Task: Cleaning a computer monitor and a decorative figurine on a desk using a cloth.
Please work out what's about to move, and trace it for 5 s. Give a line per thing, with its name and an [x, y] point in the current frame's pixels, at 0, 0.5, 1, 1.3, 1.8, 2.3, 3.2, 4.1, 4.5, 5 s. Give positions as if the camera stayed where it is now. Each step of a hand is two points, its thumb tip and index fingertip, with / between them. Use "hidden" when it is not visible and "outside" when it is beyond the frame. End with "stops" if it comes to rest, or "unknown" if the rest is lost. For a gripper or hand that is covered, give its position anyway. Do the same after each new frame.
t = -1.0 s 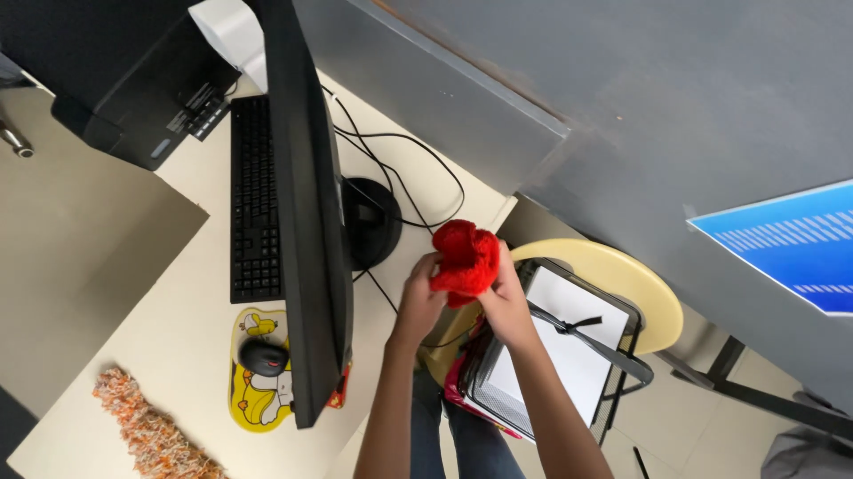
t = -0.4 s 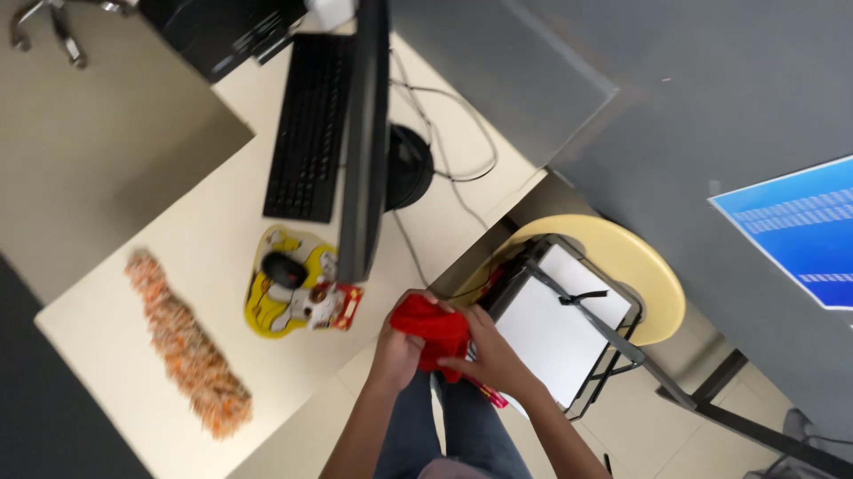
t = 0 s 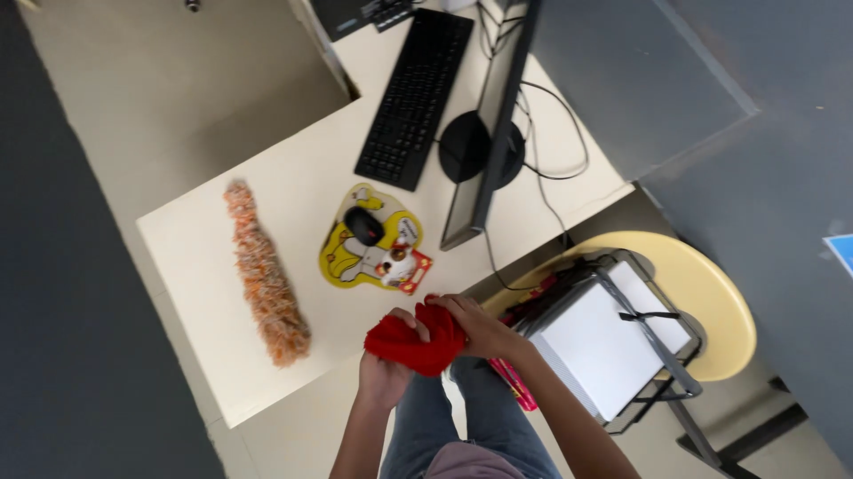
red cloth: [416, 342] [343, 340] [369, 345] [411, 336] [476, 301] [449, 318] [234, 441] [29, 367] outside outside
white figurine on red base: [403, 266] [393, 259] [406, 309] [472, 286] [513, 218] [512, 219] [436, 286] hidden hidden hidden
left hand: [387, 324]/[408, 323] [318, 321]/[334, 320] [348, 324]/[365, 325] [401, 317]/[416, 316] [461, 295]/[474, 290] [433, 319]/[445, 307] [207, 440]/[221, 423] [24, 371]/[34, 366] outside/[2, 277] outside
right hand: [445, 354]/[432, 300] [384, 288]/[389, 245] [407, 330]/[419, 293] [466, 302]/[492, 272] [496, 229]/[524, 200] [495, 252]/[517, 210] [248, 422]/[237, 409] [19, 343]/[38, 343] outside outside

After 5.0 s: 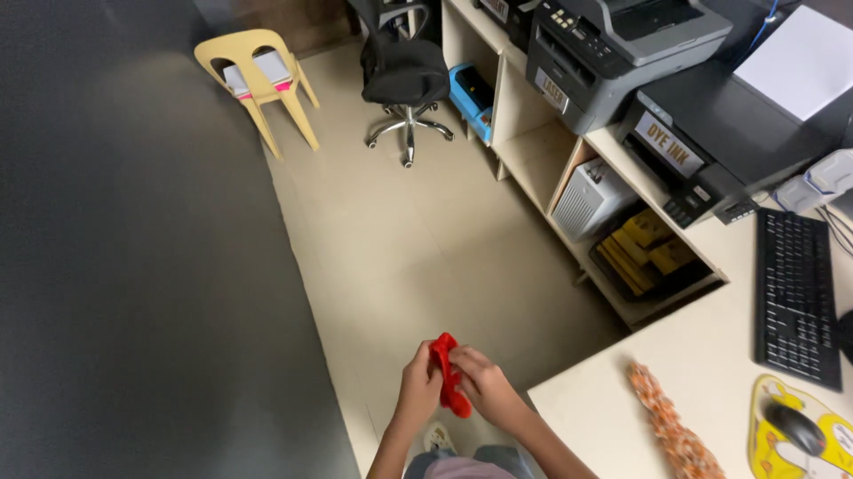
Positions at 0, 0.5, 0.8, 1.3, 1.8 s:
red cloth: [449, 374] [444, 259] [458, 213] [470, 117] [462, 52]
left hand: [435, 365]/[440, 346] [436, 246]/[444, 237] [440, 202]/[455, 187] [465, 107]/[468, 107] [466, 11]/[473, 9]
right hand: [461, 374]/[450, 360] [448, 257]/[455, 230] [464, 206]/[468, 193] [469, 96]/[475, 93] [460, 83]/[464, 87]

